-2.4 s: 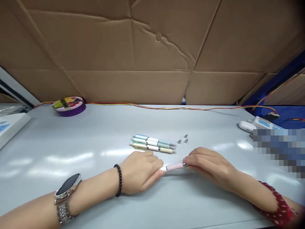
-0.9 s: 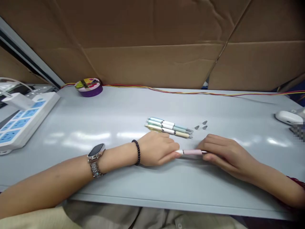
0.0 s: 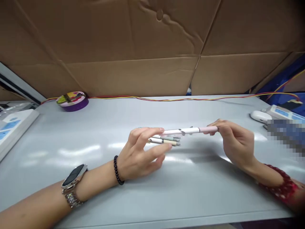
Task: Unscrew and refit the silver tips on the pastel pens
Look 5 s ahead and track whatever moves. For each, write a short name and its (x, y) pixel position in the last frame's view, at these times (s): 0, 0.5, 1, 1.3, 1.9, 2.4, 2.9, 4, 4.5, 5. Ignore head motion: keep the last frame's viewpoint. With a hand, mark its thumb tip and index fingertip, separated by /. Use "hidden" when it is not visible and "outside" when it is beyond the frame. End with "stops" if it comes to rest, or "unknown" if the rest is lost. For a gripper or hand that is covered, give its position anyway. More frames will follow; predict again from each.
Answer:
pink pen: (190, 130) (167, 123) (165, 126) stops
pale yellow pen: (158, 141) (158, 141) (159, 147) (162, 153) (163, 151) (168, 157) (171, 162) (162, 177) (160, 162) (158, 161)
silver pen tip: (188, 141) (187, 124) (184, 130) stops
silver pen tip: (184, 134) (184, 134) (186, 134) (188, 134) (188, 151) (188, 154) (190, 159) hidden (176, 155) (175, 154)
left hand: (160, 150)/(169, 148) (160, 147)/(167, 147) (160, 146)/(155, 145) (162, 154)/(157, 153) (163, 152)/(156, 152) (166, 157)/(159, 160) (167, 161)/(162, 168) unknown
right hand: (217, 127)/(206, 135) (187, 126)/(184, 123) (185, 135)/(183, 134) (191, 136)/(189, 138) (192, 154)/(189, 152) (191, 157)/(189, 156) (191, 161)/(195, 165) (183, 174)/(179, 172) (178, 160)/(179, 159) (177, 159)/(176, 157)

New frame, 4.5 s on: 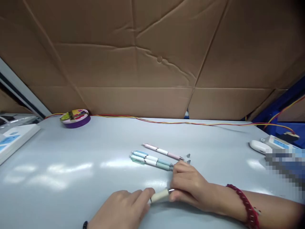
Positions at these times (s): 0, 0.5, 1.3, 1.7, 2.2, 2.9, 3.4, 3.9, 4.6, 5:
pale yellow pen: (152, 199) (152, 197) (149, 199) (148, 201) (149, 201) (150, 205) (151, 206) (151, 206) (151, 202) (151, 204)
silver pen tip: (171, 191) (170, 189) (168, 194) (167, 197) (168, 197) (169, 201) (170, 201) (171, 201) (171, 198) (171, 201)
left hand: (148, 206)/(151, 206) (148, 206)/(150, 205) (147, 199)/(143, 210) (149, 201)/(142, 212) (151, 200)/(142, 212) (149, 204)/(140, 215) (152, 204)/(143, 216) (151, 206)/(141, 218) (150, 202)/(143, 214) (151, 203)/(141, 215)
right hand: (172, 201)/(174, 196) (171, 199)/(170, 195) (170, 193)/(167, 194) (169, 202)/(170, 198) (169, 207)/(167, 196) (169, 211)/(177, 202) (171, 218)/(174, 201) (167, 197)/(169, 199) (173, 200)/(168, 197) (173, 207)/(179, 204)

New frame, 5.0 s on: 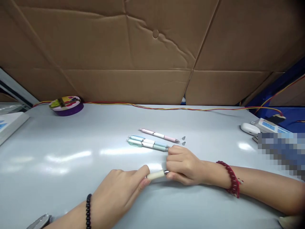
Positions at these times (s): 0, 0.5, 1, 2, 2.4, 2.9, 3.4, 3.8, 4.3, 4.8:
pale yellow pen: (148, 177) (148, 178) (148, 178) (154, 149) (160, 124) stops
mint green pen: (148, 145) (148, 145) (148, 145) (148, 145) (148, 145) (145, 156) (143, 153) (147, 167) (150, 171) (156, 180)
silver pen tip: (166, 172) (166, 174) (165, 174) (174, 135) (176, 127) stops
silver pen tip: (184, 143) (184, 143) (184, 143) (184, 143) (184, 143) (184, 143) (185, 151) (187, 160) (183, 169) (181, 170)
left hand: (148, 178)/(140, 188) (147, 178)/(141, 188) (147, 178)/(141, 187) (134, 171)/(152, 166) (140, 168)/(145, 143) (134, 162)/(144, 158) (134, 158)/(148, 153) (140, 168)/(147, 171) (143, 172)/(149, 175) (146, 185)/(163, 169)
right hand: (169, 179)/(174, 177) (168, 185)/(169, 174) (166, 181)/(166, 173) (181, 141)/(186, 156) (176, 129)/(177, 131) (185, 132)/(190, 135) (191, 144)/(195, 151) (188, 157)/(187, 162) (184, 172)/(182, 171) (184, 175)/(180, 173)

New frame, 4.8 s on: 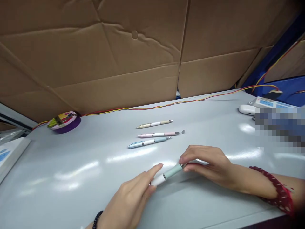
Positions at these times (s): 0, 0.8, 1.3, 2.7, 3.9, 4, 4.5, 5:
mint green pen: (160, 179) (159, 179) (157, 181) (158, 181) (160, 181) (160, 181) (172, 194) (172, 198)
silver pen tip: (183, 165) (181, 168) (180, 169) (181, 172) (183, 175) (183, 176) (182, 163) (183, 163)
left hand: (151, 186)/(165, 167) (152, 178)/(165, 172) (156, 182)/(162, 180) (155, 185)/(165, 181) (155, 185)/(164, 178) (155, 187)/(164, 179) outside/(174, 219) (171, 221)/outside
right hand: (185, 170)/(182, 168) (185, 170)/(184, 173) (182, 172)/(178, 168) (183, 173)/(183, 176) (183, 178)/(195, 182) (182, 179)/(197, 183) (178, 158)/(173, 171) (179, 176)/(172, 180)

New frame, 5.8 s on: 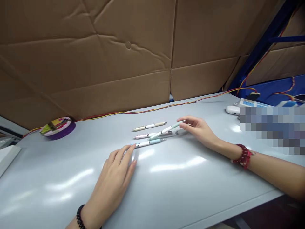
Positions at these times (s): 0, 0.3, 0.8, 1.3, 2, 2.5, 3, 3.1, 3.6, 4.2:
mint green pen: (166, 130) (162, 128) (158, 131) stops
light blue pen: (144, 144) (145, 145) (145, 146) (147, 151) (147, 154) (150, 156) (156, 167) (157, 168) (155, 167) (157, 174)
silver pen tip: (183, 122) (179, 124) (175, 131) stops
silver pen tip: (177, 132) (177, 132) (176, 131) (174, 133) (171, 144) (170, 146) (180, 152) (180, 151) (177, 150) (180, 159)
left hand: (134, 161)/(136, 146) (132, 161)/(136, 147) (132, 161)/(137, 150) (128, 162)/(138, 154) (136, 164)/(140, 159) (139, 164)/(143, 160) (144, 170)/(151, 179) (145, 171)/(151, 184) (143, 168)/(150, 186) (146, 170)/(151, 189)
right hand: (180, 124)/(176, 123) (179, 124)/(175, 122) (177, 130)/(176, 126) (176, 134)/(173, 134) (174, 144)/(172, 146) (171, 147)/(168, 147) (183, 151)/(178, 152) (184, 153)/(178, 155) (182, 165)/(173, 153) (180, 163)/(182, 166)

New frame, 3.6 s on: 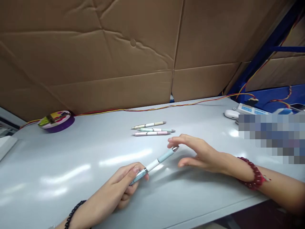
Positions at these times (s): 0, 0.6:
light blue pen: (153, 165) (155, 172)
silver pen tip: (175, 149) (178, 158)
right hand: (180, 164)/(171, 152) (177, 161)/(179, 165)

